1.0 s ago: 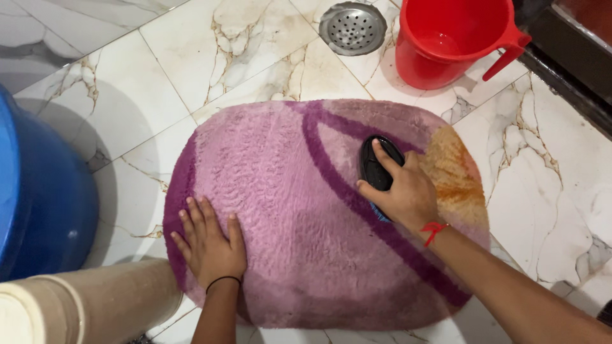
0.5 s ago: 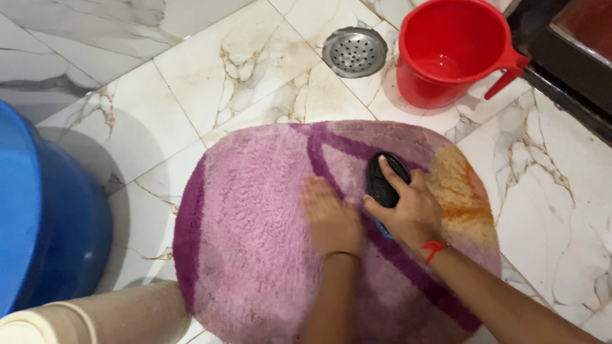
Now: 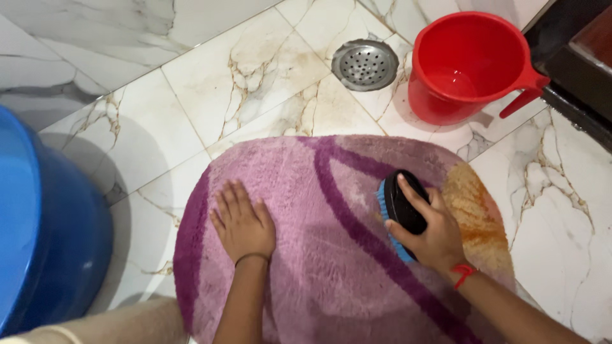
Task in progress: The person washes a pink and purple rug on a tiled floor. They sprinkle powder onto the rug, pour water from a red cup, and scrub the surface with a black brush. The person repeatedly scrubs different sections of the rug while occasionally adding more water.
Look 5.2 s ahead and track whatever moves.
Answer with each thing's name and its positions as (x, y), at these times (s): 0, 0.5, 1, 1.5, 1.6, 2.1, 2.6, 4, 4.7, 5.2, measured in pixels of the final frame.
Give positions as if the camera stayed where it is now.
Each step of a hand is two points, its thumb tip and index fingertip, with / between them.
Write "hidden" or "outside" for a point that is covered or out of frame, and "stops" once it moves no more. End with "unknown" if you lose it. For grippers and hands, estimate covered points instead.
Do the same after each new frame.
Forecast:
black scrub brush with blue bristles: (404, 210) (412, 209) (413, 209) (419, 209) (418, 212) (419, 209) (417, 204) (398, 205) stops
red plastic mug: (469, 67) (469, 67) (469, 67) (469, 67) (469, 67) (469, 67) (469, 67) (478, 71) (460, 126) (496, 76)
left hand: (261, 201)/(235, 181) (371, 197)/(370, 170) (366, 160)/(350, 135) (347, 149)/(326, 127) (374, 155)/(357, 132) (373, 167)/(364, 140) (298, 142)/(275, 127) (346, 208)/(334, 173) (400, 238)/(371, 209) (396, 237)/(369, 206)
right hand: (388, 224)/(399, 176) (400, 225)/(427, 178) (401, 224)/(430, 178) (405, 224)/(436, 179) (405, 224)/(436, 178) (406, 224)/(436, 177) (404, 222)/(435, 177) (478, 109)/(469, 120) (454, 162)/(447, 160) (446, 127)/(438, 133)

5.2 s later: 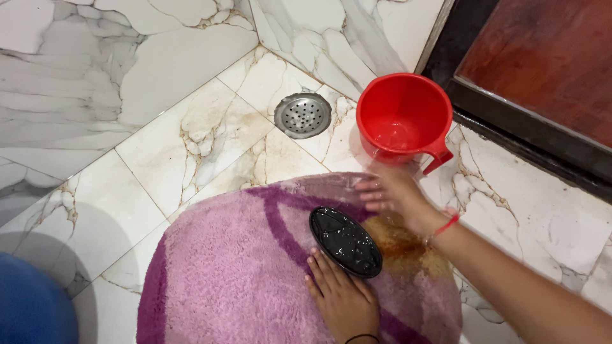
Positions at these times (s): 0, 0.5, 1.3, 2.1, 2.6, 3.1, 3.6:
black scrub brush with blue bristles: (345, 242) (398, 215) (390, 219) (391, 218) (384, 218) stops
right hand: (368, 169)/(366, 172) (379, 242)/(410, 189) (373, 239)/(403, 190) (386, 251)/(412, 198) (383, 251)/(396, 190) stops

